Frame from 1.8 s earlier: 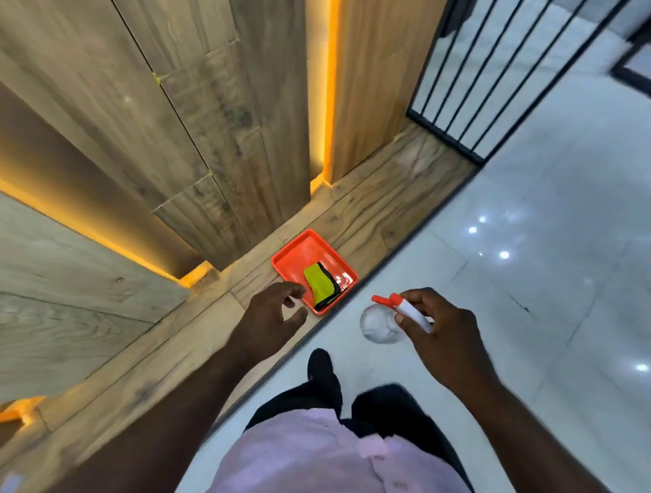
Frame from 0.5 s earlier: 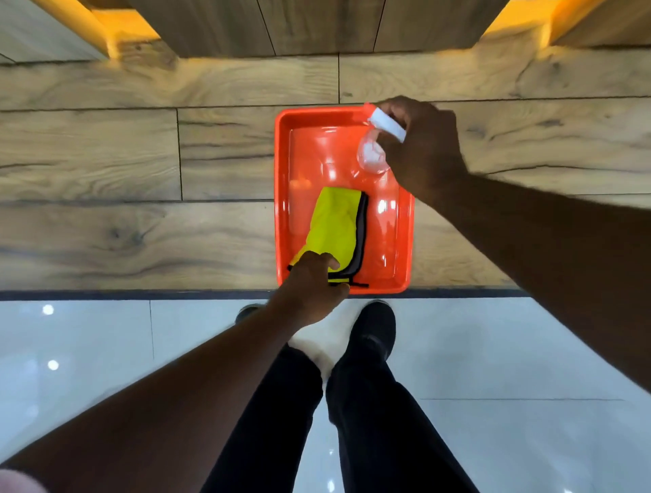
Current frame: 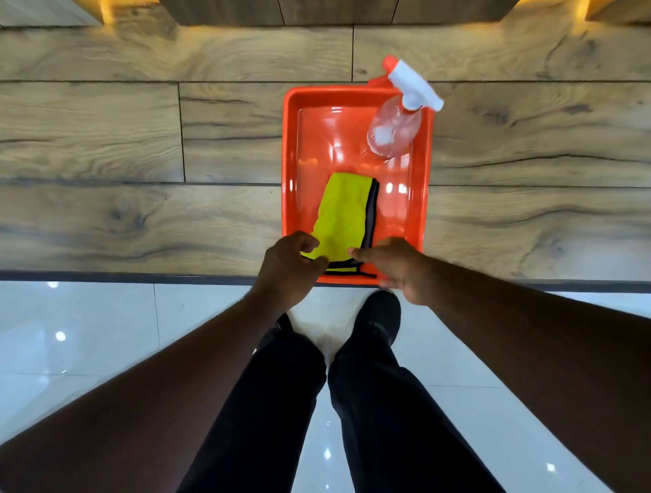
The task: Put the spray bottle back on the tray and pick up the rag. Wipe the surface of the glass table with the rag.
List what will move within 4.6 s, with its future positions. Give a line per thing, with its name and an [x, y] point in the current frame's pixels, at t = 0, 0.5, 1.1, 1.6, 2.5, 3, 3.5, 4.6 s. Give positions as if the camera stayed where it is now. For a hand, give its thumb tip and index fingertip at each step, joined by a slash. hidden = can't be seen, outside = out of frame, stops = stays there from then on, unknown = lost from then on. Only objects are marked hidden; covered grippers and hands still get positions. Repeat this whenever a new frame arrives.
left hand: [323, 258]/[316, 246] [265, 270]/[257, 267] unknown
right hand: [348, 244]/[373, 245] [337, 224]/[354, 233] unknown

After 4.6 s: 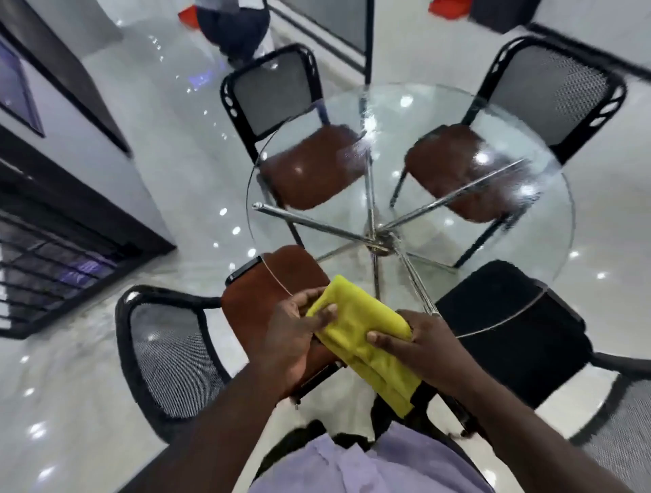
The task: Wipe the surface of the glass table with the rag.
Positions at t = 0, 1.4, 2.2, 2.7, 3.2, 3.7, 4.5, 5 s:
yellow rag with black trim: [366, 338] [327, 275] [287, 241] [287, 224] [307, 230] [292, 213] [277, 216] [304, 210]
left hand: [338, 311]/[333, 295] [271, 289]/[257, 291] [266, 266]/[247, 271] [276, 253]/[258, 268] [276, 251]/[259, 266] [277, 249]/[258, 263] [267, 258]/[255, 264] [276, 250]/[258, 264]
right hand: [367, 333]/[380, 332] [306, 290]/[290, 270] [263, 254]/[246, 239] [265, 237]/[248, 225] [281, 239]/[265, 224] [271, 221]/[257, 207] [262, 235]/[242, 228] [286, 212]/[276, 196]

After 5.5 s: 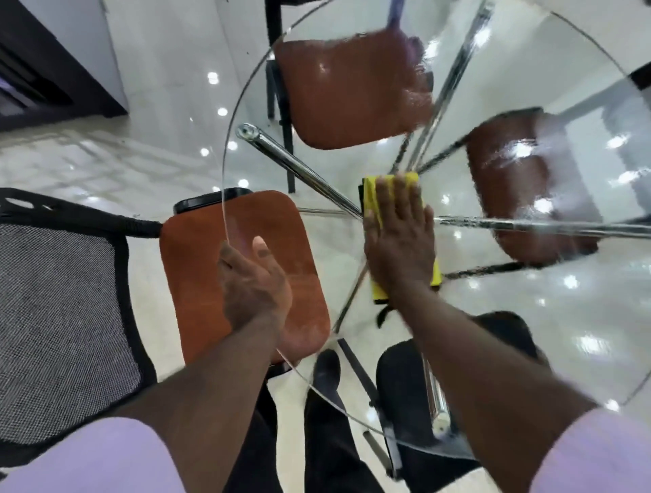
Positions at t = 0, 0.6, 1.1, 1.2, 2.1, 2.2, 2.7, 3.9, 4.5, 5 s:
yellow rag with black trim: [400, 236] [407, 331] [425, 271] [428, 277] [414, 326] [440, 324] [475, 372] [524, 402] [512, 299] [538, 377]
left hand: [258, 239]/[221, 243] [329, 281]/[335, 218] [329, 283]/[337, 219] [328, 282]/[335, 219] [330, 283]/[336, 221] [330, 282]/[335, 219] [332, 283]/[339, 221] [405, 312]/[426, 271] [403, 312]/[422, 271] [403, 311]/[420, 270]
right hand: [372, 211]/[387, 177] [381, 299]/[410, 265] [393, 251]/[415, 214] [397, 253]/[419, 216] [386, 311]/[401, 275] [407, 318]/[409, 279] [455, 345]/[488, 321] [499, 367]/[537, 350] [486, 278]/[501, 247] [520, 348]/[548, 324]

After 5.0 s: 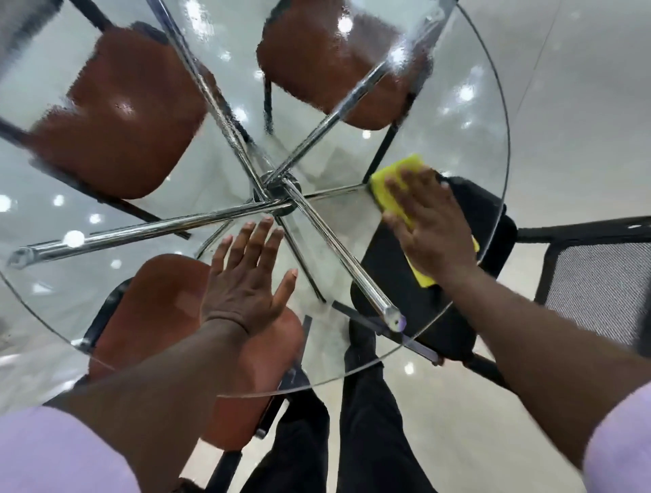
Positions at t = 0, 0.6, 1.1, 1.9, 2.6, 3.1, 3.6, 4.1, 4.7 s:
yellow rag with black trim: [423, 220] [457, 252] [437, 192] [481, 200] [493, 207] [496, 164] [460, 216] [389, 191] [475, 243]
left hand: [288, 271]/[272, 228] [374, 227]/[360, 184] [371, 230]/[356, 188] [370, 233]/[357, 188] [378, 229]/[364, 179] [383, 237]/[382, 193] [269, 342]/[245, 286] [266, 333]/[247, 274] [349, 316]/[337, 262]
right hand: [394, 211]/[397, 173] [428, 235]/[444, 198] [413, 200]/[401, 170] [456, 186]/[462, 155] [495, 186]/[531, 169] [464, 170]/[482, 134] [429, 203]/[449, 168] [344, 200]/[353, 162] [448, 235]/[470, 203]

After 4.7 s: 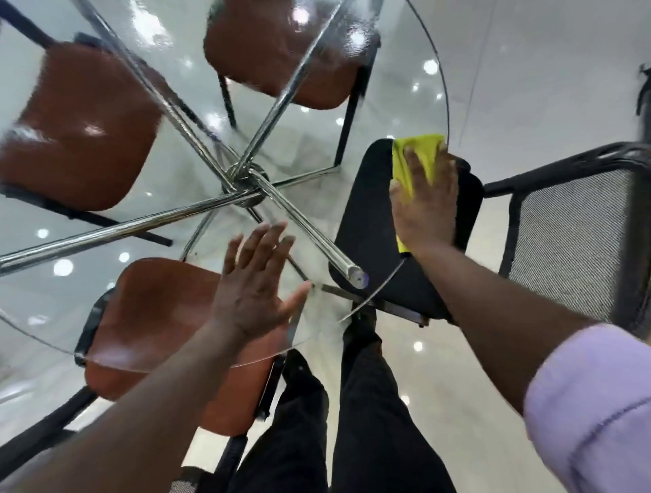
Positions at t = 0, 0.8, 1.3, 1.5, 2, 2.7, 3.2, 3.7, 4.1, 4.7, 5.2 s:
yellow rag with black trim: [422, 193] [402, 266] [434, 221] [450, 142] [409, 179] [401, 246] outside hidden hidden outside outside
left hand: [311, 278]/[293, 230] [353, 241]/[332, 200] [352, 240]/[332, 199] [351, 240]/[332, 200] [349, 239]/[332, 201] [354, 250]/[338, 213] [480, 413]/[461, 362] outside unknown
right hand: [396, 190]/[412, 156] [415, 195]/[391, 216] [421, 210]/[443, 187] [424, 141]/[434, 107] [385, 194]/[365, 165] [387, 265]/[376, 225] outside/[645, 388] unknown

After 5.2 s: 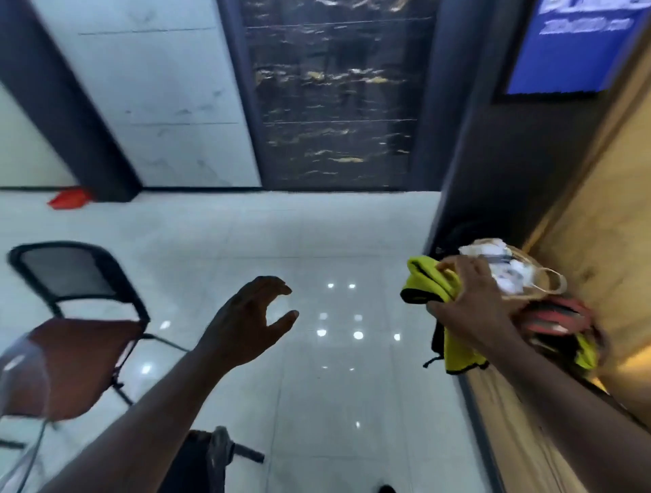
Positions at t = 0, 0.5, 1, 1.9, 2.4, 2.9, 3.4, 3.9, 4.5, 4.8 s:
yellow rag with black trim: [445, 312] [234, 257] [92, 267] outside outside outside outside outside outside outside
left hand: [289, 311]/[282, 289] [124, 308]/[113, 306] [1, 375]/outside outside outside outside outside outside outside outside
right hand: [419, 304]/[425, 269] [223, 260]/[219, 250] [81, 280]/[62, 276] [4, 411]/outside outside outside outside outside outside outside

